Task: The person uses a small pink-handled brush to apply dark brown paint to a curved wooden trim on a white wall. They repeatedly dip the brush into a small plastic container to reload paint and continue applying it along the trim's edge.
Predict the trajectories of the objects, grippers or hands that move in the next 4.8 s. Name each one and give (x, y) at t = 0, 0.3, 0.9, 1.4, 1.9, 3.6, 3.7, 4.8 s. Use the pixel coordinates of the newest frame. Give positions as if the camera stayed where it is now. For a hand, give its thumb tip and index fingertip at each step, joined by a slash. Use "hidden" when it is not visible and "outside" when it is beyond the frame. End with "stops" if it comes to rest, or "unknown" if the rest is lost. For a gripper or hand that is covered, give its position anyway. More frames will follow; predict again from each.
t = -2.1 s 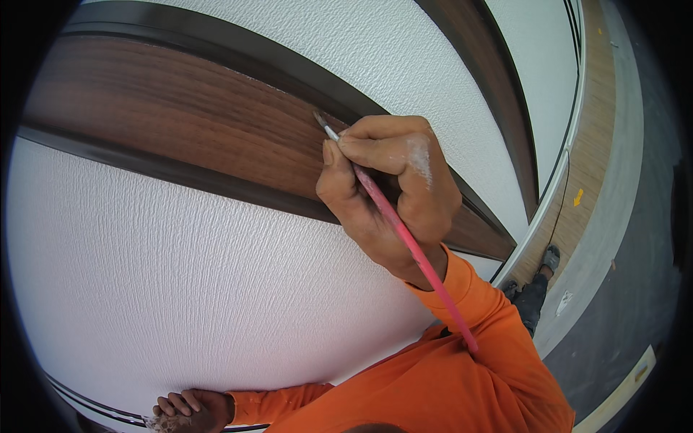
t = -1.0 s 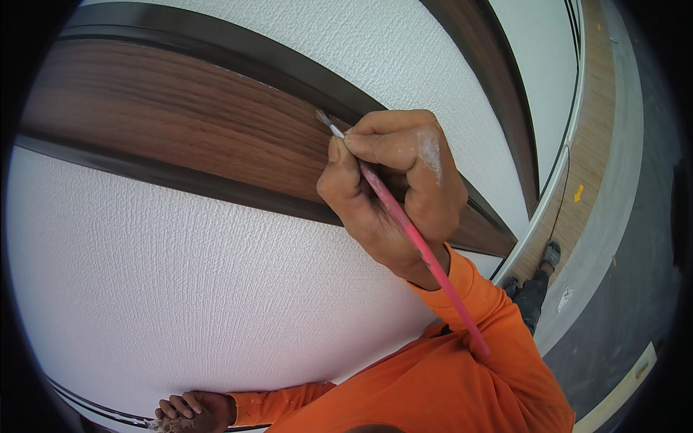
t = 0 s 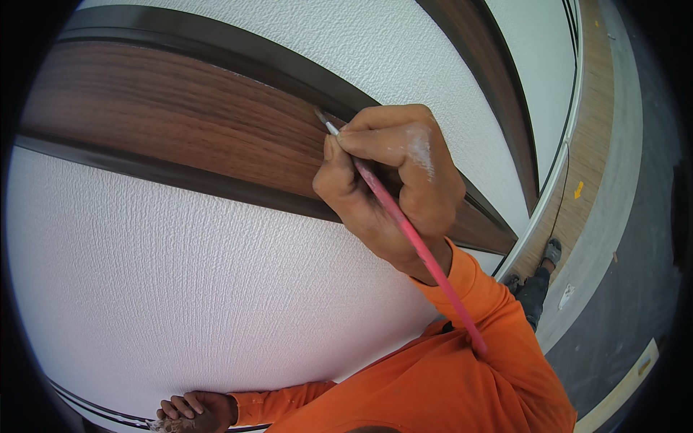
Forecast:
small pink-handled paintbrush: (403, 223) (414, 228) (411, 225) (422, 229) (423, 232) (432, 238) stops
right hand: (339, 140)/(354, 147) (347, 140)/(366, 150) (346, 145)/(364, 150) (358, 142)/(374, 152) (359, 150)/(372, 157) (373, 164)/(387, 169) (373, 163)/(387, 169) (379, 165)/(391, 169)

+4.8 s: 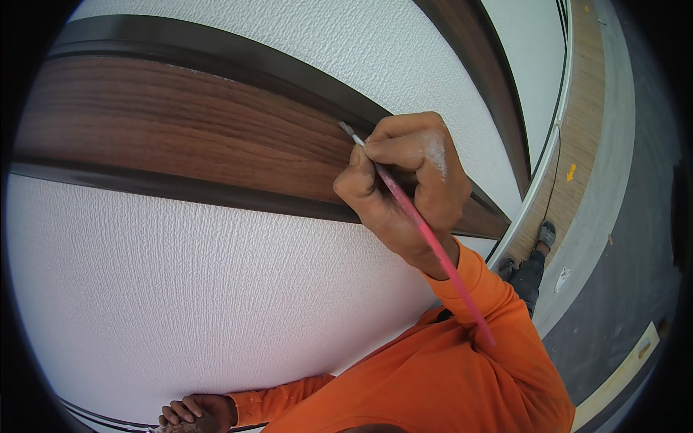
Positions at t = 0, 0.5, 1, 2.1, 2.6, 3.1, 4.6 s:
small pink-handled paintbrush: (422, 226) (437, 229) (511, 177) (125, 338) (134, 347) (135, 348) (128, 391)
clear plastic cup of brown paint: (180, 428) (179, 427) (189, 429) (245, 393) (261, 387) (264, 386) (248, 378)
left hand: outside/(162, 429) outside/(167, 430) outside/(170, 422) (250, 411)/(237, 376) (267, 407)/(253, 375) (270, 405)/(256, 373) (252, 399)/(244, 364)
right hand: (358, 150)/(369, 154) (380, 160)/(394, 162) (460, 143)/(475, 135) (134, 303)/(122, 314) (137, 307)/(127, 324) (139, 306)/(128, 323) (140, 367)/(127, 353)

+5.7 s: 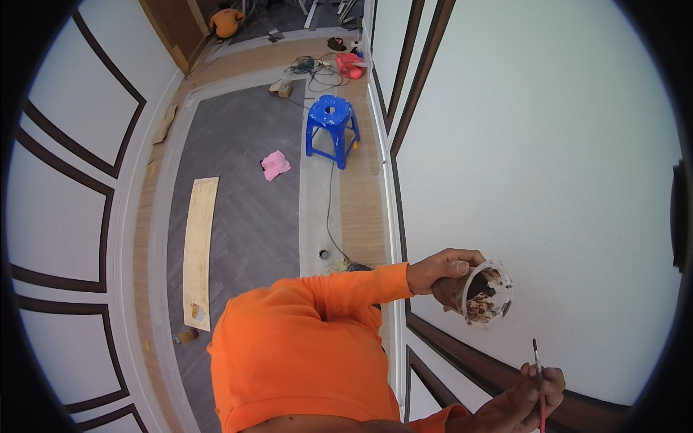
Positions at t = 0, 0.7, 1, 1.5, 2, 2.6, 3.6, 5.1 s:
small pink-handled paintbrush: (542, 412) (526, 392) (508, 400) (489, 395) (493, 394) (515, 390) (513, 426) outside
clear plastic cup of brown paint: (476, 292) (482, 303) (485, 315) (495, 337) (492, 339) (492, 335) (485, 306) (513, 102)
left hand: (468, 264)/(486, 276) (474, 262)/(493, 270) (479, 268)/(505, 278) (493, 301)/(514, 302) (493, 308)/(513, 306) (493, 299)/(510, 304) (497, 280)/(510, 289) (499, 81)/(517, 94)
right hand: (545, 386)/(551, 380) (524, 386)/(530, 382) (492, 369)/(510, 367) (484, 359)/(502, 355) (486, 361)/(502, 357) (503, 369)/(513, 371) outside/(519, 430) outside

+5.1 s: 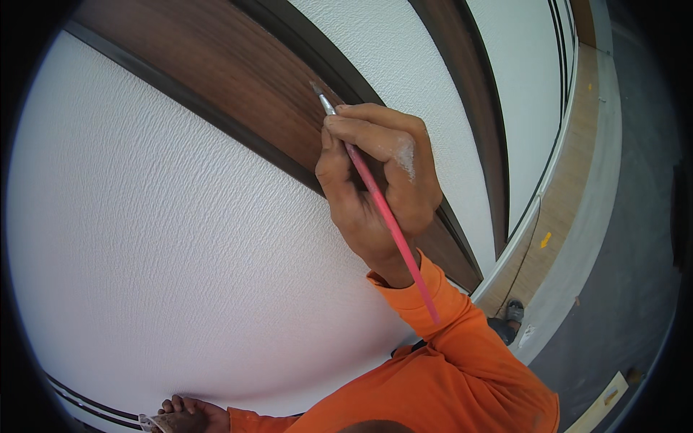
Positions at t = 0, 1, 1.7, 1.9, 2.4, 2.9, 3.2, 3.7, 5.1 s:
small pink-handled paintbrush: (379, 199) (371, 196) (377, 193) (382, 191) (387, 190) (392, 191) (398, 193) (397, 188) (406, 195)
left hand: outside/(161, 425) (177, 429)/(158, 406) stops
right hand: (325, 131)/(336, 122) (324, 127)/(333, 118) (326, 119)/(340, 113) (333, 119)/(343, 110) (335, 118)/(349, 110) (337, 120)/(351, 112) (343, 121)/(355, 114) (345, 121)/(356, 115) (350, 131)/(363, 125)

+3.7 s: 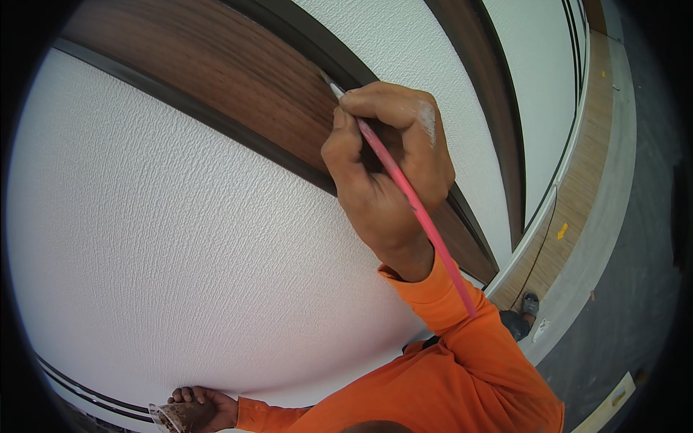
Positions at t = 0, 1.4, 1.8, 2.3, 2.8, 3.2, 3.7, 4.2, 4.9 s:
small pink-handled paintbrush: (403, 182) (414, 189) (418, 193) (418, 191) (425, 190) (435, 193) (434, 193) (437, 193) (417, 186)
right hand: (344, 111)/(354, 104) (351, 122)/(363, 114) (357, 124)/(369, 117) (355, 122)/(370, 116) (360, 123)/(375, 116) (371, 130)/(387, 122) (374, 128)/(389, 124) (380, 131)/(389, 124) (347, 112)/(359, 102)

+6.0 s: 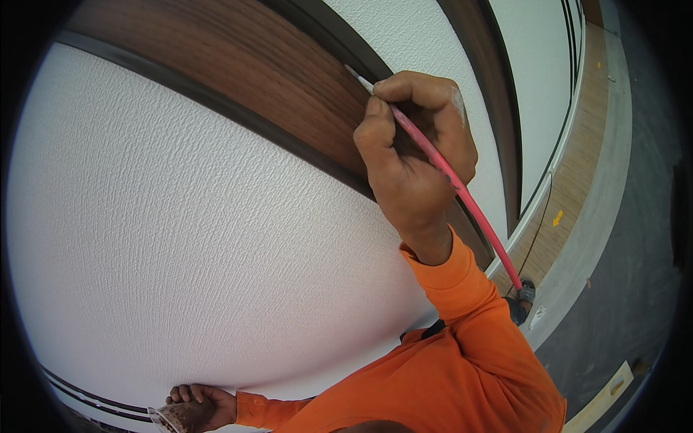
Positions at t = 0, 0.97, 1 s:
small pink-handled paintbrush: (444, 167) (484, 109) (485, 108)
clear plastic cup of brown paint: (177, 418) (187, 429) (188, 429)
right hand: (380, 101)/(384, 92) (413, 86)/(408, 69) (413, 85)/(408, 68)

